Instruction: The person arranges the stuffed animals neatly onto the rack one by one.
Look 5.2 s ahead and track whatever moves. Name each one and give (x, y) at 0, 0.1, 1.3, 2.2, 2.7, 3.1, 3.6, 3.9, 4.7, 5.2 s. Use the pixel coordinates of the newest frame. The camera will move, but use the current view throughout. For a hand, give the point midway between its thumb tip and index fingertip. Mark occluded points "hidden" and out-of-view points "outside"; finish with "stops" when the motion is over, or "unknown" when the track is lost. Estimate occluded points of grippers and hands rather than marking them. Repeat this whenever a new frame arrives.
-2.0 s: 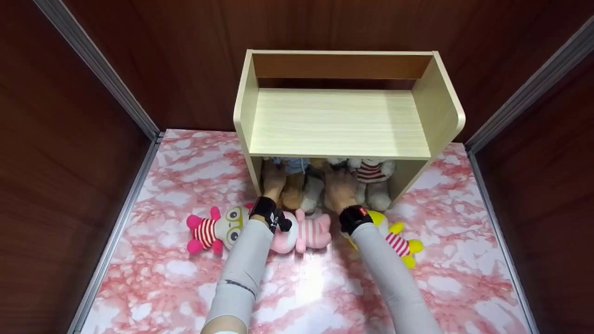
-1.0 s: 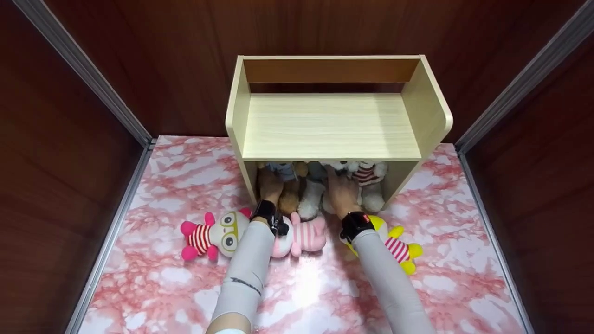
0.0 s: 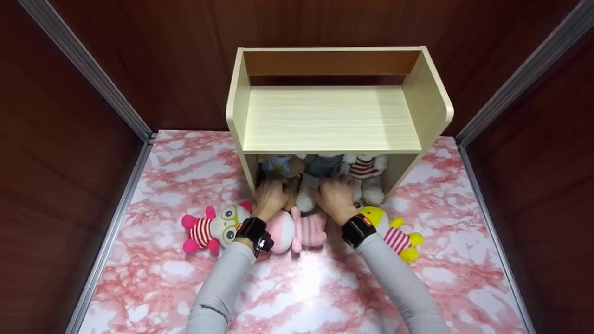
left hand: (294, 183) (294, 184) (290, 175) (297, 163) (296, 168) (294, 172) (290, 179) (288, 183) (283, 186) (279, 192)
right hand: (323, 181) (320, 185) (339, 187) (338, 193) (339, 191) (339, 193) (347, 187) (354, 188) (376, 206) (383, 214)

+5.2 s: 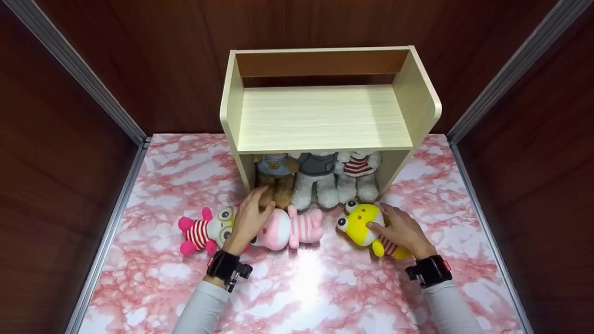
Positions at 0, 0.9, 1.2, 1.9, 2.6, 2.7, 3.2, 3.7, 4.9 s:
yellow frog plush: (373, 231) (372, 232) (373, 232) (374, 231) (359, 206) (356, 202) (343, 197) (335, 195) (332, 196)
left hand: (275, 191) (277, 194) (278, 194) (282, 194) (297, 188) (302, 187) (321, 184) (319, 179) (317, 178)
right hand: (378, 211) (373, 214) (373, 214) (375, 213) (370, 193) (368, 191) (357, 186) (352, 189) (345, 203)

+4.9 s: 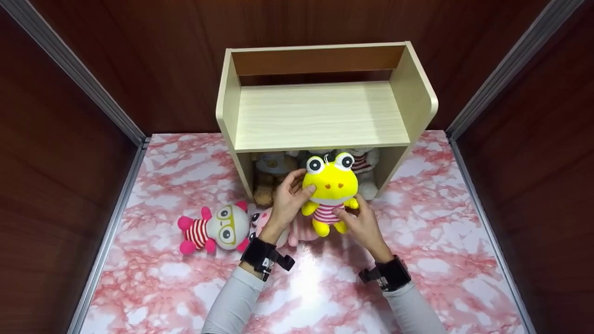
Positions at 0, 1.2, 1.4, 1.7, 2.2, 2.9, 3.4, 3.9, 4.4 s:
yellow frog plush: (329, 193) (370, 151) (376, 124) (383, 89) (381, 71) (380, 63) stops
left hand: (315, 176) (295, 187) (293, 190) (291, 194) (293, 195) (291, 195) stops
right hand: (343, 200) (385, 154) (390, 130) (399, 100) (398, 79) (400, 71) (399, 114) (353, 182) (324, 201)

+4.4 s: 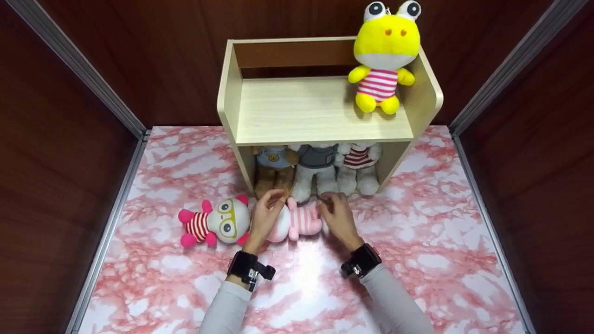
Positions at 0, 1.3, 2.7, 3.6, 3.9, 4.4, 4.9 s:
pink frog plush: (286, 221) (295, 215) (305, 186) (308, 192) (311, 193) (314, 191) (319, 189)
left hand: (288, 192) (280, 185) (291, 181) (296, 178) (299, 178) (302, 176) (283, 175)
right hand: (325, 196) (330, 198) (342, 191) (326, 196) (324, 199) (326, 199) (332, 196)

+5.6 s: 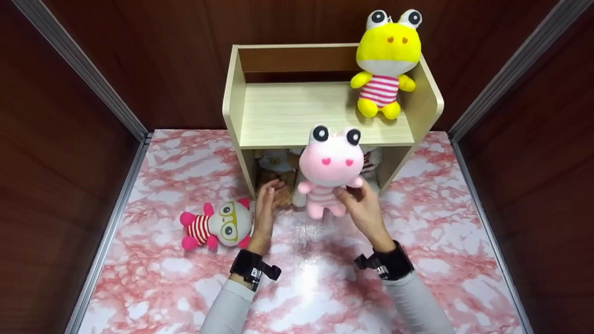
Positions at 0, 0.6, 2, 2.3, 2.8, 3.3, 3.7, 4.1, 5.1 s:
pink frog plush: (329, 172) (338, 136) (327, 70) (329, 69) (324, 70) stops
left hand: (279, 181) (279, 182) (279, 187) (279, 188) (279, 189) (279, 189) (276, 189) (259, 187) (233, 199)
right hand: (342, 180) (349, 151) (339, 87) (341, 86) (340, 84) (354, 97) (366, 118) (369, 153) (375, 175)

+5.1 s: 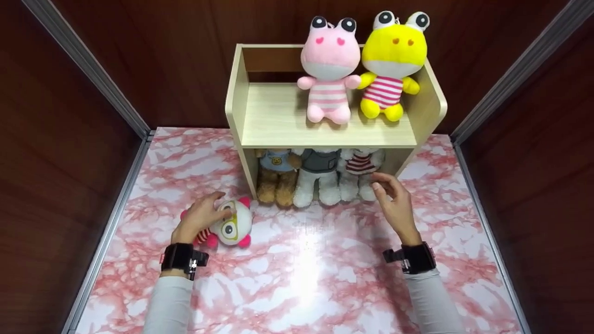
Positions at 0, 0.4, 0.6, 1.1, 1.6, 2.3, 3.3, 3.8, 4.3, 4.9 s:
panda plush with yellow glasses: (217, 224) (217, 223) (218, 224) (219, 225) (233, 216) (270, 216) (306, 200) (310, 189) (309, 188) (295, 130)
left hand: (235, 198) (238, 208) (239, 208) (238, 211) (247, 201) (271, 200) (293, 193) (299, 199) (299, 199) (282, 150)
right hand: (378, 177) (372, 178) (368, 179) (367, 180) (366, 181) (346, 190) (330, 183) (338, 172) (338, 170) (357, 171)

